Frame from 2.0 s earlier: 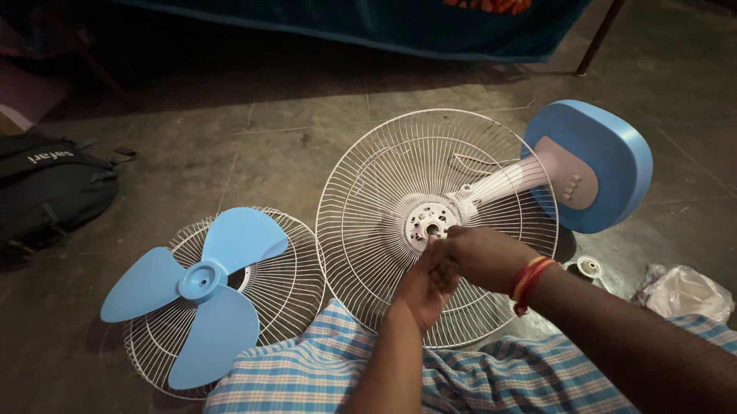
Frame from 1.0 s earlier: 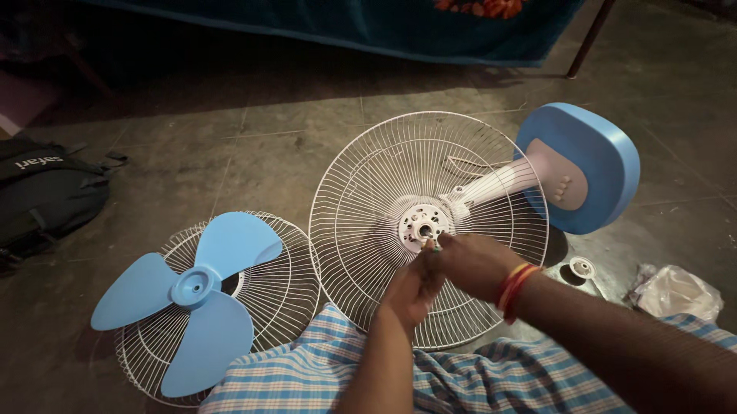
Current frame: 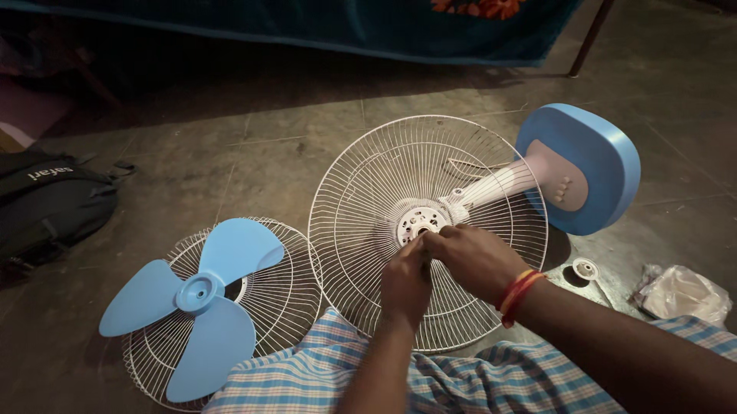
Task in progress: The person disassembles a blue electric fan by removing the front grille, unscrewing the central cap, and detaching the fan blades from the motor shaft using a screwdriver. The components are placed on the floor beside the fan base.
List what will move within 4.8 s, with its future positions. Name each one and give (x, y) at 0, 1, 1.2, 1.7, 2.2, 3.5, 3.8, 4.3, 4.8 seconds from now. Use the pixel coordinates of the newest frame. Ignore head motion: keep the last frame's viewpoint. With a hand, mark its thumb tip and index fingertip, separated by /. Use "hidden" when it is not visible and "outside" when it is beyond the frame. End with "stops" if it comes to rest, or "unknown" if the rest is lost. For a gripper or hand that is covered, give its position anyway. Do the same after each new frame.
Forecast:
green-handled screwdriver: (428, 251) (432, 250) (434, 250) (424, 253) (417, 251) (430, 270) (425, 280) (433, 265) (435, 275)
left hand: (427, 252)/(428, 233) (428, 255)/(425, 240) (434, 251)/(425, 243) (422, 263)/(421, 247) (421, 249)/(412, 241) (430, 266)/(427, 251) (431, 269)/(422, 267) (414, 264)/(411, 260) (424, 269)/(436, 277)
right hand: (438, 251)/(435, 244) (429, 280)/(420, 246) (432, 262)/(435, 239) (419, 270)/(403, 249) (411, 269)/(408, 248) (430, 299)/(439, 264) (421, 311)/(429, 287) (437, 291)/(438, 273) (428, 309)/(427, 276)

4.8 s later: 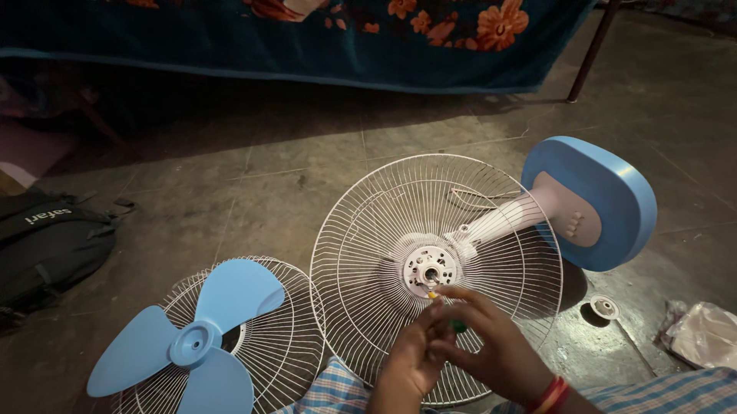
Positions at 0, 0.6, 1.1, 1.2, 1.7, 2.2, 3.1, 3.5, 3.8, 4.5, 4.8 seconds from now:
green-handled screwdriver: (446, 313) (438, 316) (446, 317) (443, 309) (450, 313) (448, 312) (480, 288) (478, 275) (470, 281) stops
left hand: (433, 304)/(446, 313) (429, 296)/(444, 314) (433, 297)/(453, 305) (431, 298)/(455, 302) (437, 302)/(443, 312) (431, 298)/(442, 306) (426, 293)/(413, 282) (445, 285)/(422, 261) (442, 289)/(433, 276) (440, 289)/(426, 280) (443, 289)/(442, 284)
right hand: (440, 353)/(437, 317) (443, 348)/(433, 328) (441, 343)/(444, 319) (446, 340)/(444, 318) (443, 348)/(446, 307) (454, 336)/(460, 320) (487, 296)/(490, 295) (478, 282)/(485, 285) (469, 289)/(470, 292) (472, 290)/(471, 299) (464, 294)/(472, 286)

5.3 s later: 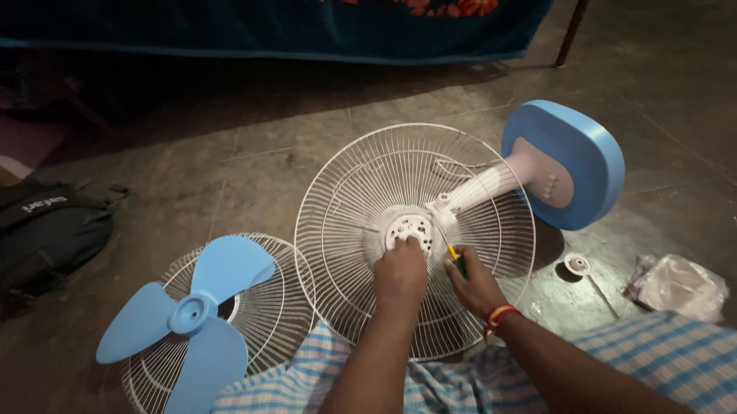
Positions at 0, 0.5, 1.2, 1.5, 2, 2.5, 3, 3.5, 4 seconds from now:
left hand: (422, 258)/(408, 250) (421, 246)/(419, 252) (416, 246)/(414, 250) (422, 255)/(420, 259) (425, 253)/(421, 254) (421, 241)/(416, 253) (421, 241)/(429, 255) (426, 253)/(421, 254) (427, 245)/(415, 258)

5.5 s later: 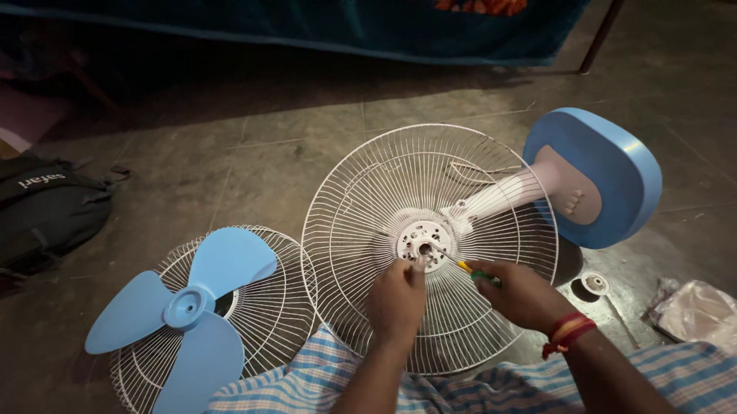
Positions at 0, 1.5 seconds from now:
green-handled screwdriver: (465, 267) (441, 272)
left hand: (420, 260)/(412, 278) (437, 250)/(453, 265)
right hand: (473, 279)/(464, 262) (450, 305)/(432, 275)

